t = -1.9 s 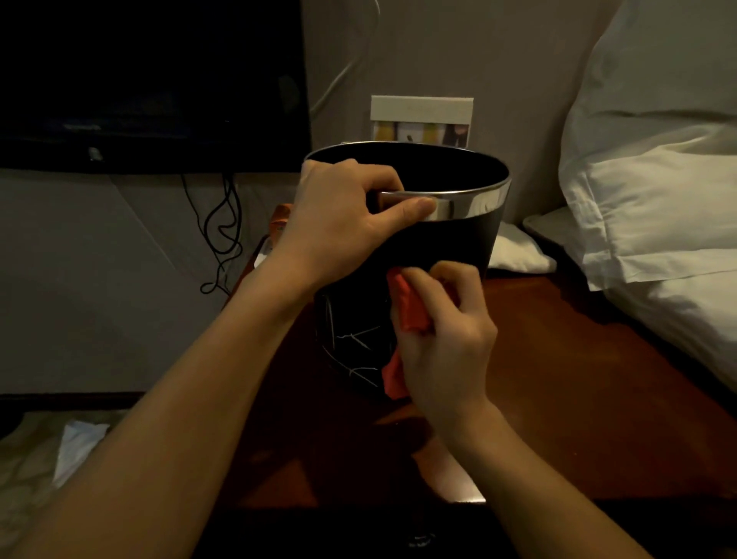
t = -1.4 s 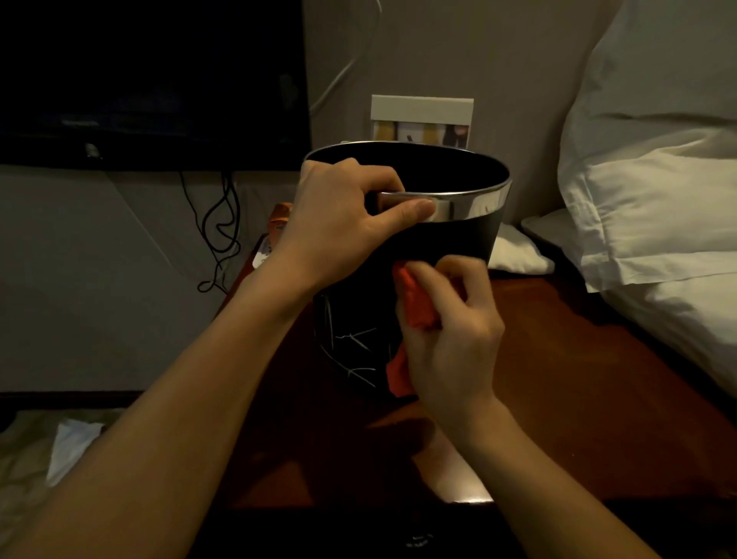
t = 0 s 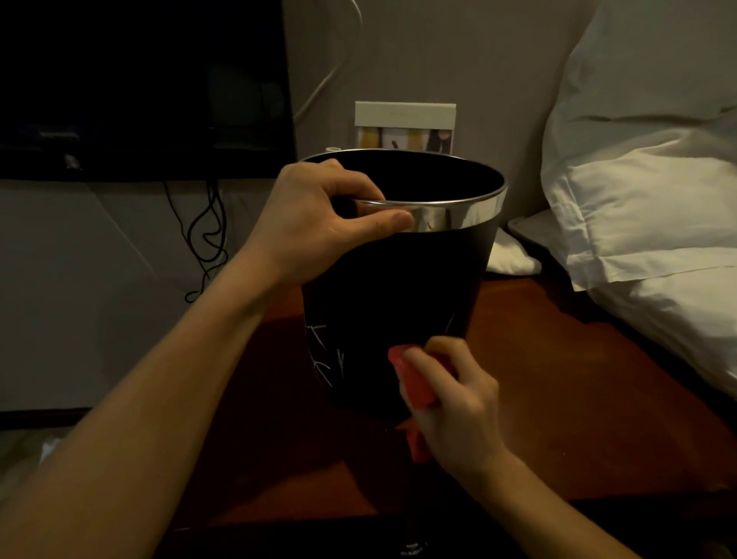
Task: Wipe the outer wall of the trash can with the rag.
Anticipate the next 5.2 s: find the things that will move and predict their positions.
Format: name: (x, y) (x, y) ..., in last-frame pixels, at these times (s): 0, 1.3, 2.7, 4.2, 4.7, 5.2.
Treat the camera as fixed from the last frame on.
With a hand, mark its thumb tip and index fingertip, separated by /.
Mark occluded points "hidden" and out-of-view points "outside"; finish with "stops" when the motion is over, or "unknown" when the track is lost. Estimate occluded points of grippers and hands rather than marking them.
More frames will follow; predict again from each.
red rag: (415, 390) (451, 347) (451, 336) (428, 363) (439, 361) (444, 369)
left hand: (410, 214)/(397, 206) (425, 211)/(414, 197) (381, 194)/(381, 198) (399, 214)/(403, 200) stops
right hand: (408, 354)/(412, 330) (442, 322)/(450, 296) (438, 306)/(449, 285) (417, 328)/(423, 307) (425, 328)/(433, 308) (435, 332)/(443, 312)

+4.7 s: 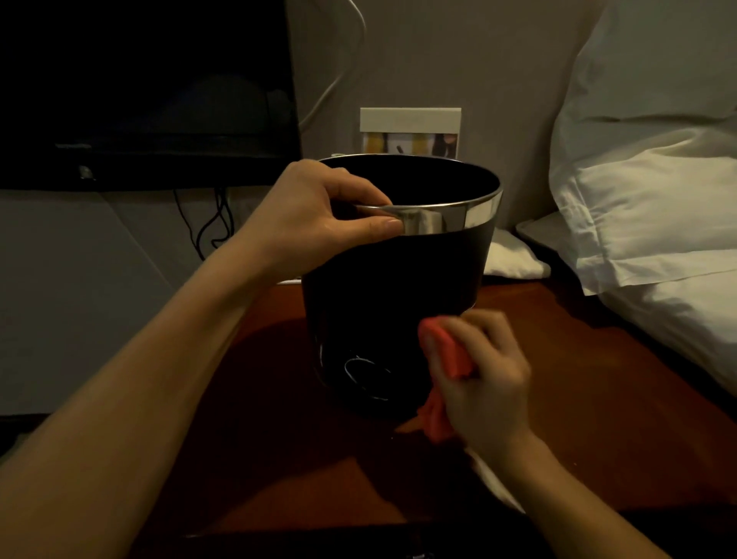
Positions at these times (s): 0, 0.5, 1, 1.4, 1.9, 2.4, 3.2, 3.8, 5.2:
red rag: (444, 369) (450, 377) (452, 362) (442, 396) (385, 396) (400, 388) (455, 366) (456, 376) (450, 351)
left hand: (400, 223)/(407, 209) (397, 219)/(401, 209) (387, 210)/(383, 213) (381, 207)/(374, 215) (385, 207)/(378, 217) (381, 206)/(377, 216) (377, 204)/(371, 217) (452, 209)/(434, 209) (400, 204)/(380, 209)
right hand: (429, 335)/(438, 315) (440, 339)/(448, 319) (439, 328)/(450, 310) (429, 364)/(433, 344) (377, 361)/(385, 341) (390, 358)/(398, 337) (459, 325)/(464, 312) (457, 338)/(460, 326) (432, 322)/(444, 305)

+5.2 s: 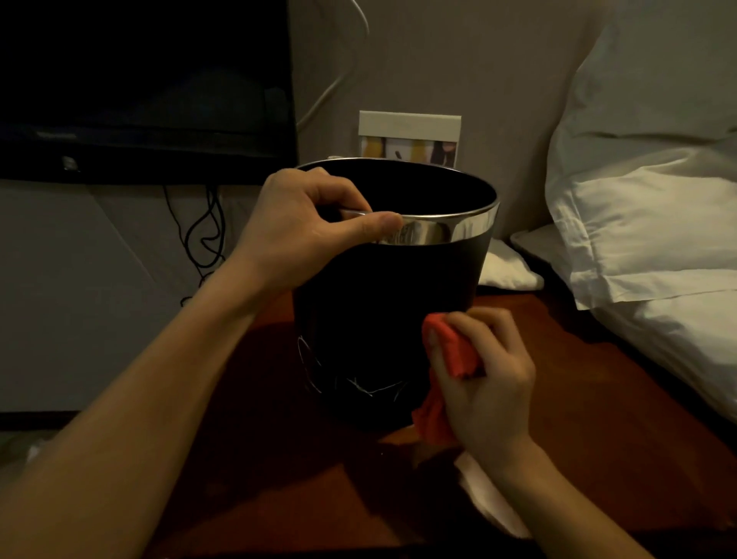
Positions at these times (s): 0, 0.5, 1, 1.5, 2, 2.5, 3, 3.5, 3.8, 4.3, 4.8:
red rag: (446, 367) (453, 355) (448, 367) (444, 395) (419, 406) (407, 405) (411, 403) (417, 402) (427, 375) (450, 358) (418, 414)
left hand: (402, 216)/(380, 219) (398, 216)/(376, 220) (398, 212)/(376, 219) (396, 191)/(379, 225) (421, 216)/(405, 223) (422, 217)/(406, 223) (412, 216)/(398, 225) (383, 202)/(367, 222) (362, 185)/(352, 222) (434, 211)/(417, 225) (419, 219)/(402, 219)
right hand: (427, 336)/(440, 318) (438, 335)/(446, 316) (441, 338)/(445, 321) (428, 362)/(433, 343) (405, 375)/(411, 356) (396, 373)/(403, 356) (394, 373)/(399, 356) (404, 363)/(409, 344) (412, 347)/(419, 329) (442, 325)/(451, 307) (403, 388)/(408, 366)

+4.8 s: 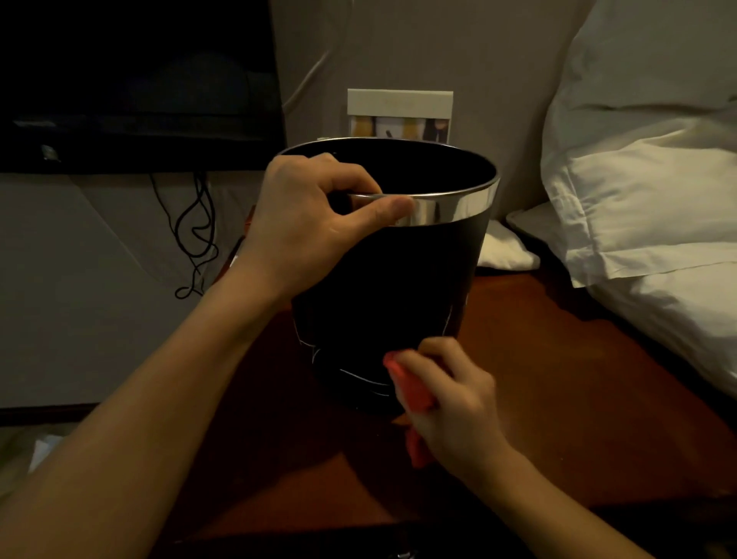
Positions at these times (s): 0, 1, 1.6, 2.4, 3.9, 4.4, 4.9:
red rag: (412, 395) (443, 349) (432, 386) (433, 348) (463, 325) (456, 321) (454, 385)
left hand: (405, 195)/(389, 196) (384, 190)/(371, 195) (359, 166)/(345, 199) (402, 185)/(388, 194) (403, 182)/(386, 197) (401, 182)/(384, 196) (368, 162)/(358, 188)
right hand: (396, 370)/(401, 348) (425, 318)/(436, 297) (409, 356)/(415, 333) (419, 315)/(431, 304) (455, 289)/(464, 284) (449, 282)/(458, 275) (437, 348)/(441, 334)

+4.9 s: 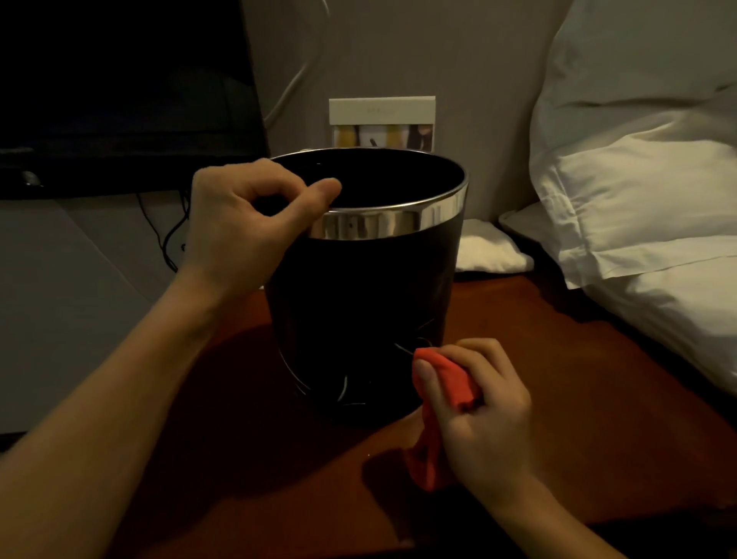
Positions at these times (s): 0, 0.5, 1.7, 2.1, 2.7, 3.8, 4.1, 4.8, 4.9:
red rag: (440, 403) (434, 342) (425, 337) (413, 402) (417, 350) (420, 382) (403, 428) (423, 390) (420, 405)
left hand: (334, 179)/(327, 206) (368, 217)/(353, 209) (347, 213)/(331, 209) (343, 207)/(332, 208) (375, 216)/(363, 205) (361, 216)/(346, 210) (358, 216)/(345, 212) stops
right hand: (421, 366)/(426, 350) (422, 303)/(434, 291) (409, 298)/(424, 287) (390, 367)/(396, 350) (399, 310)/(412, 300) (401, 347)/(410, 332) (381, 399)/(386, 383) (404, 361)/(408, 343) (402, 373)/(405, 355)

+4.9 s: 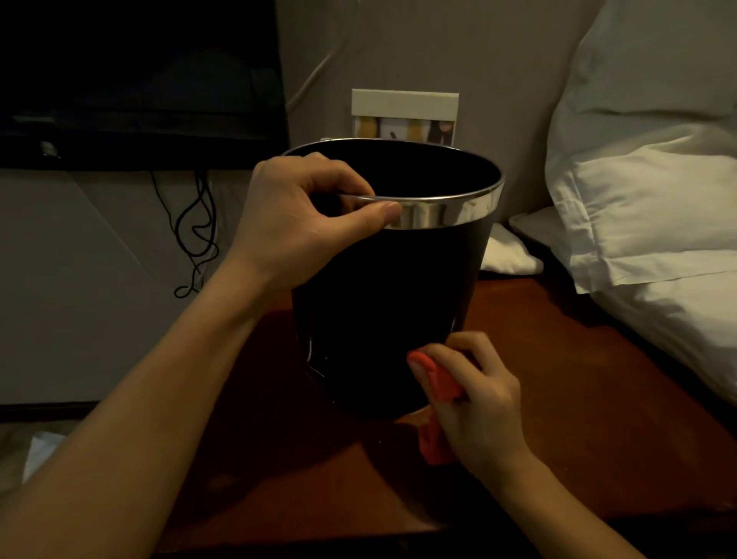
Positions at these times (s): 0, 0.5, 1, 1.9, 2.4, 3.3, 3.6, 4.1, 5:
red rag: (436, 395) (440, 394) (437, 409) (448, 356) (443, 358) (406, 339) (394, 420) (409, 423) (399, 422)
left hand: (395, 201)/(381, 200) (387, 192)/(370, 201) (372, 171)/(359, 196) (399, 209)/(383, 195) (398, 207)/(382, 194) (392, 205)/(378, 195) stops
right hand: (420, 363)/(423, 346) (422, 368)/(427, 350) (420, 378)/(421, 360) (429, 328)/(439, 315) (429, 325)/(437, 309) (395, 307)/(407, 292) (380, 390)/(383, 372) (398, 398)/(396, 377) (391, 399)/(387, 378)

